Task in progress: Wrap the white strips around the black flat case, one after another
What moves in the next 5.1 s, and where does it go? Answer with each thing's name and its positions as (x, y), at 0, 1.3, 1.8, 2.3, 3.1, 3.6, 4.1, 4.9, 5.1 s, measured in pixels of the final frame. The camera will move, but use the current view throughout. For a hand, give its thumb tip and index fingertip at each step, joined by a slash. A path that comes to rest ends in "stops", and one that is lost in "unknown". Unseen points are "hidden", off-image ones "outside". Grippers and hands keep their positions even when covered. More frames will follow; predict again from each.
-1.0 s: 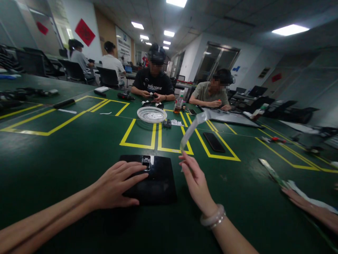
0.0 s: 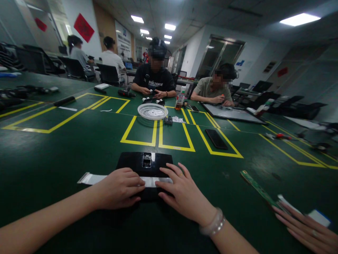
black flat case: (144, 176) hidden hidden (26, 142) (26, 142) hidden hidden (145, 180) (142, 179)
white ribbon strip: (129, 181) hidden hidden (82, 140) (141, 159) (190, 149) (194, 148) (144, 162) (130, 184)
right hand: (161, 194)/(155, 185) (172, 177)/(170, 177) (172, 177)/(173, 179) (169, 179)/(168, 179) (168, 177)/(175, 175) (191, 155)/(186, 154) (195, 154)/(190, 153) (163, 181)/(163, 164) (159, 193)/(156, 179)

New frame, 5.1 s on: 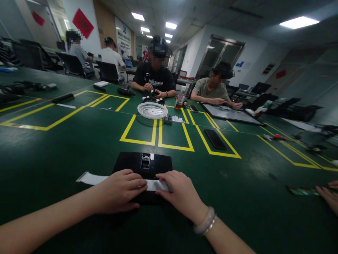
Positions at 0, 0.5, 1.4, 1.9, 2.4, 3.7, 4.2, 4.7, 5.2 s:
black flat case: (143, 178) (145, 178) (53, 134) (46, 136) (38, 138) (51, 134) (147, 177) stops
white ribbon strip: (129, 183) (131, 184) (57, 138) (72, 138) (86, 139) (191, 146) (185, 135) (136, 183) (134, 183)
left hand: (138, 205)/(149, 189) (138, 204)/(151, 173) (71, 136)/(57, 127) unknown
right hand: (158, 192)/(156, 178) (158, 196)/(156, 190) (172, 174)/(166, 167) (173, 173)/(167, 167) (170, 176)/(165, 168) (192, 153)/(190, 153) (191, 154)/(190, 149) (162, 191)/(158, 184) (161, 191)/(157, 190)

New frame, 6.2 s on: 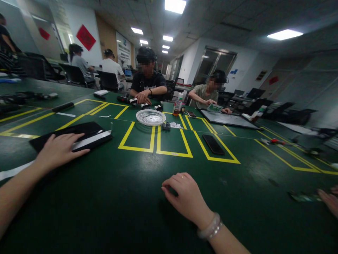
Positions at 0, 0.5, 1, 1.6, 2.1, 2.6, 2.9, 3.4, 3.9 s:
black flat case: (70, 140) (36, 142) (30, 145) (30, 145) (39, 144) (47, 144) (119, 158) (142, 189) (141, 185)
white ribbon strip: (66, 149) (35, 148) (51, 147) (137, 193) (183, 144) (188, 148) (184, 146) (148, 160) (128, 195)
left hand: (88, 147)/(82, 135) (58, 144)/(39, 139) (64, 144)/(54, 142) (126, 199)/(143, 184) unknown
right hand: (165, 188)/(163, 188) (166, 188)/(164, 189) (165, 188)/(164, 189) (157, 205)/(154, 195) (188, 161)/(188, 157) (192, 158)/(192, 158) (190, 160)/(190, 156) (168, 182)/(165, 167) (158, 201)/(154, 190)

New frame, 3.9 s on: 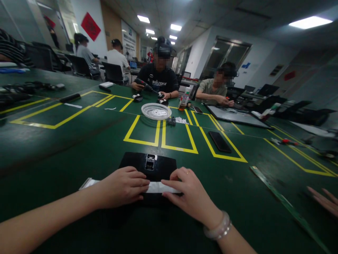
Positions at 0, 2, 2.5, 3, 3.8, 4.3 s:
black flat case: (148, 178) hidden (33, 134) (35, 135) (34, 136) (59, 134)
white ribbon strip: (135, 186) hidden (40, 138) (59, 140) (184, 138) (197, 146)
right hand: (164, 195)/(160, 183) (165, 194)/(170, 178) (168, 188)/(171, 177) (171, 186)/(170, 179) (193, 157)/(190, 151) (198, 158)/(195, 155)

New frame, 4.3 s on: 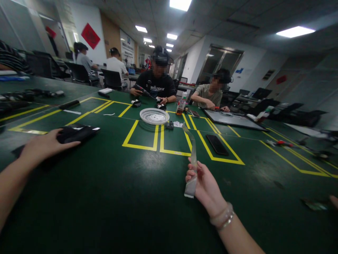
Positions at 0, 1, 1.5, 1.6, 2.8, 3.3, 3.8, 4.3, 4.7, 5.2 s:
black flat case: (58, 141) (145, 180) (145, 180) (145, 180) (47, 138) (40, 140) (31, 143) (31, 143) (31, 142) (56, 140)
white ribbon strip: (193, 150) (133, 188) (132, 189) (129, 190) (49, 142) (54, 143) (59, 144) (141, 184) (167, 150) (178, 147)
left hand: (81, 141)/(75, 134) (138, 196)/(145, 194) (139, 206)/(149, 190) (138, 210)/(150, 178) (71, 139)/(53, 134) unknown
right hand: (195, 161)/(192, 159) (162, 198)/(157, 190) (159, 202)/(154, 194) (159, 202)/(154, 196) (169, 193)/(170, 193) (169, 193)/(169, 193) (168, 191)/(169, 191) (163, 199)/(158, 187) (187, 162)/(181, 158) (189, 160)/(185, 163)

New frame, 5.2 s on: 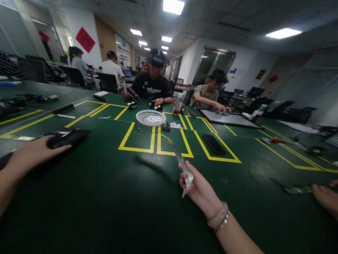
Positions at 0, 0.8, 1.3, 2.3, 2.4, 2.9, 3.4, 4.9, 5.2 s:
black flat case: (46, 146) (143, 187) (140, 185) (133, 178) (126, 164) (55, 145) (50, 146) (58, 146) (125, 164)
white ribbon strip: (174, 148) (156, 155) (129, 194) (120, 186) (112, 173) (58, 149) (57, 150) (139, 195) (132, 212)
left hand: (71, 147)/(67, 147) (134, 214)/(148, 189) (134, 203)/(143, 199) (128, 202)/(141, 171) (122, 186)/(130, 160) (76, 149)/(64, 140) (74, 146)/(61, 143) (82, 151)/(74, 141) (123, 181)/(127, 157)
right hand: (185, 161)/(182, 164) (177, 169)/(176, 163) (160, 203)/(153, 199) (166, 188)/(160, 183) (167, 188)/(160, 183) (166, 191)/(160, 187) (166, 191)/(160, 188) (162, 206)/(154, 192) (160, 213)/(150, 201)

